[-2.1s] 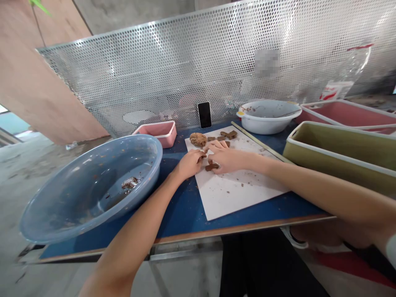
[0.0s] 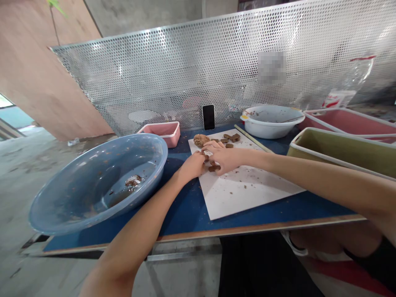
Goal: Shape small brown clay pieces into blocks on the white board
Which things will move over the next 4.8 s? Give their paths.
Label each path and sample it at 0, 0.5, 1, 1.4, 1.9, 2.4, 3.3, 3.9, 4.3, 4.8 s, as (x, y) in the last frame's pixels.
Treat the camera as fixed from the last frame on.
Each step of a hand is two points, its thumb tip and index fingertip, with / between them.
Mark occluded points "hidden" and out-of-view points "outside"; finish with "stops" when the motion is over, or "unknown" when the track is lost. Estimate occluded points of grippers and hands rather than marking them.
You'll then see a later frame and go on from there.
small brown clay piece: (214, 167) (214, 167) (216, 169) (220, 173) (221, 173) (223, 172) (222, 160) (221, 158) (223, 157) (225, 159)
right hand: (216, 171)/(217, 169) (216, 172)/(218, 169) (218, 173)/(221, 171) (222, 176)/(224, 174) (224, 178)/(227, 175) (226, 177)/(226, 173) (222, 163)/(219, 159) (224, 163)/(220, 158) (223, 161)/(223, 158) unknown

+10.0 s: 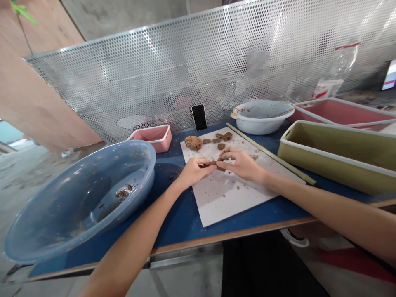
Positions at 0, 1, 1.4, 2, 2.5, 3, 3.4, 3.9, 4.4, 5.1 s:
left hand: (219, 167)/(217, 170) (217, 163)/(215, 165) (216, 157)/(211, 168) (216, 161)/(216, 166) (217, 160)/(214, 167) (216, 160)/(213, 168) (216, 159)/(212, 168) (214, 155)/(208, 169) (218, 166)/(217, 168) (217, 165)/(216, 167)

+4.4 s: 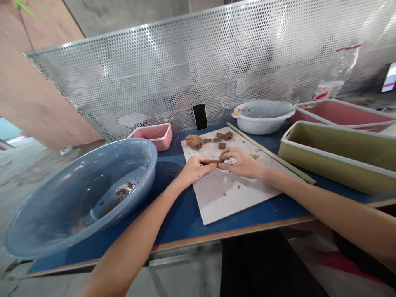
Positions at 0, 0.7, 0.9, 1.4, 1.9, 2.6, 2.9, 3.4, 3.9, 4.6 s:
small brown clay piece: (216, 163) (217, 163) (215, 162) (221, 172) stops
left hand: (219, 165)/(217, 167) (218, 164)/(217, 166) (218, 165)/(216, 164) (213, 165)/(213, 160) (204, 158)/(209, 157) (218, 179)/(216, 174) (218, 179)/(216, 175) (219, 176)/(215, 173) (210, 169)/(219, 169) (205, 165)/(215, 166)
right hand: (217, 165)/(220, 166) (218, 164)/(221, 167) (218, 164)/(220, 164) (223, 176)/(223, 175) (227, 179)/(216, 179) (218, 175)/(221, 176) (222, 175)/(223, 172) (226, 173)/(225, 172) (231, 178)/(227, 179) (231, 179)/(221, 178)

